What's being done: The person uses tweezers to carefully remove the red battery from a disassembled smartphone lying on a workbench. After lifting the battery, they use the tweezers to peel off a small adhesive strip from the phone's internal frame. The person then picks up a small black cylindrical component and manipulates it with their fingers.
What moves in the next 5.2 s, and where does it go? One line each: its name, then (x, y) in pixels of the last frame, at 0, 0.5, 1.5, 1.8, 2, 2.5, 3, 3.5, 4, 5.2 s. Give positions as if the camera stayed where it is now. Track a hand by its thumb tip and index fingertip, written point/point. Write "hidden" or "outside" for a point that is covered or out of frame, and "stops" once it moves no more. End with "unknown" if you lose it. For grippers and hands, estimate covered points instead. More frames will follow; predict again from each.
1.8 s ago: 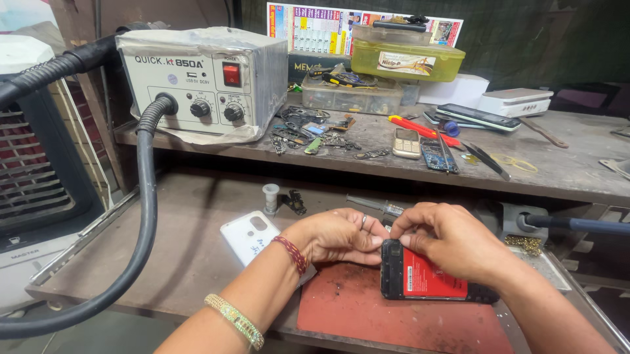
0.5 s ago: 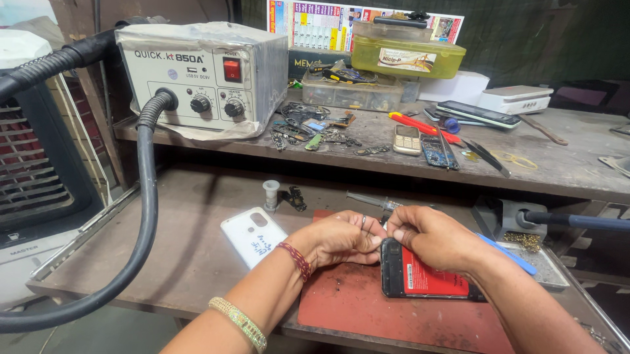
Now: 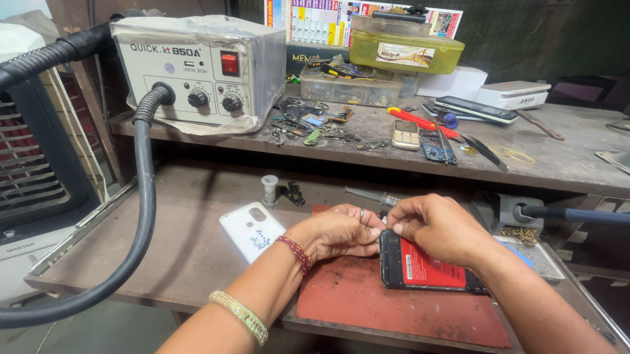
black smartphone with red battery: (433, 264) (431, 264) (433, 257) (433, 257) (432, 256) (465, 260) (468, 266) (468, 265) (464, 268) (452, 263)
left hand: (379, 234)/(384, 231) (378, 233)/(382, 232) (386, 218)/(385, 221) (391, 240)/(401, 216) (391, 239)/(405, 220) (431, 248)/(432, 231) (440, 252)/(441, 232) (438, 255)/(439, 234) (434, 256)/(436, 234) (419, 247)/(419, 228)
right hand: (394, 229)/(393, 229) (393, 229)/(388, 233) (405, 224)/(395, 229) (415, 223)/(387, 220) (410, 221)/(394, 218) (445, 226)/(441, 233) (455, 244)/(449, 243) (450, 246)/(445, 242) (446, 248)/(445, 245) (439, 234)/(445, 233)

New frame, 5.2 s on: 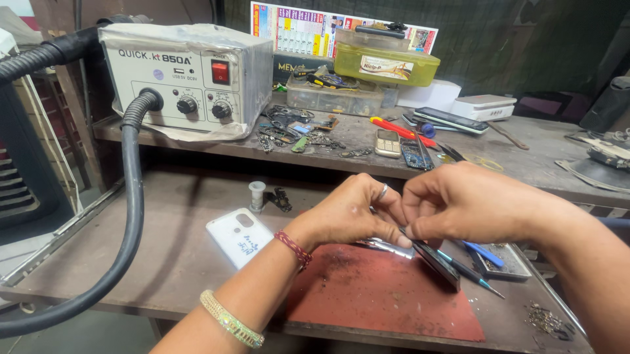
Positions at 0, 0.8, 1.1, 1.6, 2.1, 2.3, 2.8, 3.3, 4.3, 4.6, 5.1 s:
black smartphone with red battery: (433, 261) (402, 282) (406, 280) (408, 279) (410, 281) (410, 281) (412, 283) (418, 280) (416, 272) (417, 270) (420, 267)
metal tweezers: hidden hidden hidden hidden (381, 227) (370, 228) (382, 211) (388, 210) (377, 211) (371, 214) (368, 212)
small black plastic phone cover piece: hidden (363, 285) (364, 284) (364, 283) (366, 285) (366, 285) (368, 290) (370, 283) (370, 267) (374, 259) (377, 252)
left hand: (403, 247)/(404, 231) (347, 266)/(364, 255) (338, 258)/(357, 249) (347, 244)/(349, 233) (361, 230)/(361, 224) (366, 240)/(366, 225) (372, 279)/(358, 259) (380, 269)/(378, 251) (376, 243)/(381, 232) (374, 234)/(376, 229) (349, 240)/(356, 231)
right hand: (421, 235)/(426, 234) (379, 262)/(369, 255) (381, 259)/(376, 262) (381, 257)/(373, 251) (372, 242)/(380, 212) (385, 241)/(385, 225) (389, 237)/(393, 238) (390, 229)/(388, 226) (387, 231)/(390, 224) (388, 229)/(381, 230) (387, 227)/(384, 230)

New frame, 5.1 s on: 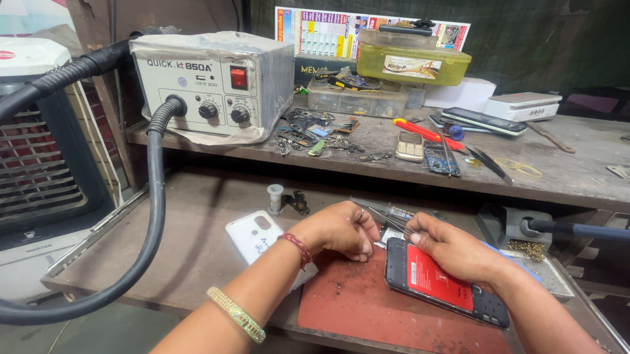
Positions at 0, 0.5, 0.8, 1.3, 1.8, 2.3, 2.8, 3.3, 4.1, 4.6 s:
black smartphone with red battery: (444, 281) (447, 281) (452, 279) (469, 276) (468, 278) (485, 279) (504, 289) (509, 293) (467, 284) (458, 282)
metal tweezers: (389, 220) (397, 222) (403, 221) (423, 215) (423, 216) (438, 218) (463, 227) (468, 227) (428, 217) (429, 216)
small black plastic phone cover piece: (397, 263) (399, 262) (403, 257) (419, 251) (419, 251) (433, 251) (450, 256) (456, 260) (417, 254) (414, 252)
left hand: (369, 249)/(376, 240) (360, 236)/(377, 239) (364, 240)/(376, 236) (394, 299)/(402, 285) (379, 261)/(384, 259) (404, 285)/(408, 279) (439, 326)/(448, 317) (410, 298)/(415, 299) (404, 229)/(411, 225) (404, 242)/(409, 249)
right hand: (409, 237)/(406, 240) (412, 235)/(410, 240) (418, 232)/(416, 238) (434, 225)/(430, 235) (435, 226)/(431, 237) (452, 228)/(448, 239) (478, 239)/(473, 244) (486, 243)/(481, 245) (441, 230)/(437, 240) (442, 232)/(443, 233)

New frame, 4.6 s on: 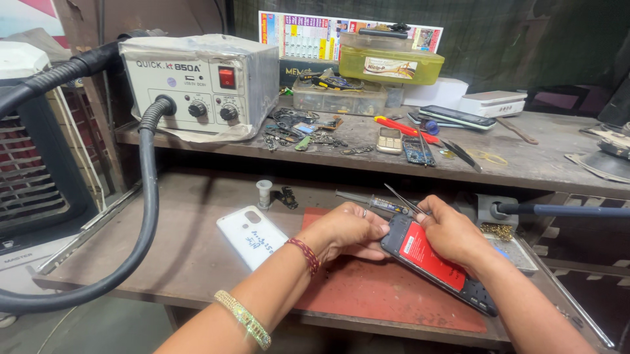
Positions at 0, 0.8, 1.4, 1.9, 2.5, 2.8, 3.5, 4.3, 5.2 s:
black smartphone with red battery: (436, 261) (439, 282) (442, 295) (437, 293) stops
metal tweezers: (408, 203) (409, 199) (425, 240) (445, 258) (460, 269) (460, 272) (466, 277) (467, 286) (467, 290)
small black plastic phone cover piece: (396, 235) (392, 259) (394, 279) (394, 285) (394, 290) (391, 288) (392, 293) stops
left hand: (386, 227)/(391, 233) (388, 260)/(390, 239) (381, 296)/(403, 257) (385, 306)/(408, 262) (387, 314)/(412, 271) (386, 314)/(409, 269) (390, 318)/(408, 272) (388, 312)/(405, 270) (386, 322)/(403, 272)
right hand: (421, 217)/(421, 218) (420, 208)/(411, 222) (415, 244)/(422, 259) (429, 258)/(436, 271) (439, 272)/(445, 273) (439, 275)/(445, 268) (442, 277)/(456, 271) (453, 279)/(463, 281) (455, 283)/(459, 283)

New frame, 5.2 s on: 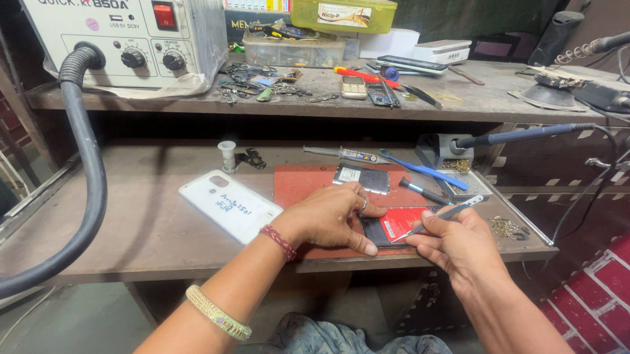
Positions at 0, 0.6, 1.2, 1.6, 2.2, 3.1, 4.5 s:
metal tweezers: (438, 218) (431, 210) (393, 159) (380, 146) (383, 150) (453, 166) (462, 174)
small black plastic phone cover piece: (374, 230) (373, 230) (336, 177) (308, 170) (301, 173) (316, 165) (316, 165)
left hand: (371, 257)/(380, 211) (368, 255)/(381, 218) (331, 203)/(347, 177) (294, 196)/(326, 175) (285, 196)/(318, 174) (389, 220)/(401, 197) (393, 226)/(403, 208)
right hand: (427, 213)/(430, 213) (421, 208)/(429, 208) (378, 166)/(388, 162) (372, 158)/(371, 149) (371, 162)/(372, 157) (448, 165)/(451, 164) (454, 169)/(458, 172)

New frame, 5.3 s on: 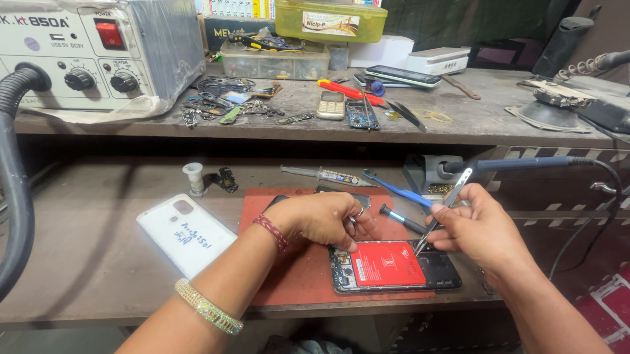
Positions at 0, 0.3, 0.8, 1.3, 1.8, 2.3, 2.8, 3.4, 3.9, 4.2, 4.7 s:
metal tweezers: (443, 211) (444, 212) (379, 190) (364, 190) (363, 193) (363, 195) (363, 202) (367, 198) (355, 192) (362, 193) (374, 196)
left hand: (351, 253)/(376, 237) (350, 253)/(375, 237) (336, 253)/(356, 237) (335, 250)/(350, 234) (338, 247)/(350, 233) (338, 249)/(347, 234) (338, 250)/(344, 233) (339, 248)/(346, 232) (338, 248)/(341, 236) stops
right hand: (435, 207)/(442, 205) (436, 205)/(441, 204) (378, 190)/(368, 189) (363, 187)/(355, 189) (360, 186)/(355, 191) (361, 187)/(357, 192) (361, 192)/(356, 197) (364, 189)/(360, 196) (349, 189)/(354, 192) (358, 189)/(354, 193) (370, 188)/(368, 194)

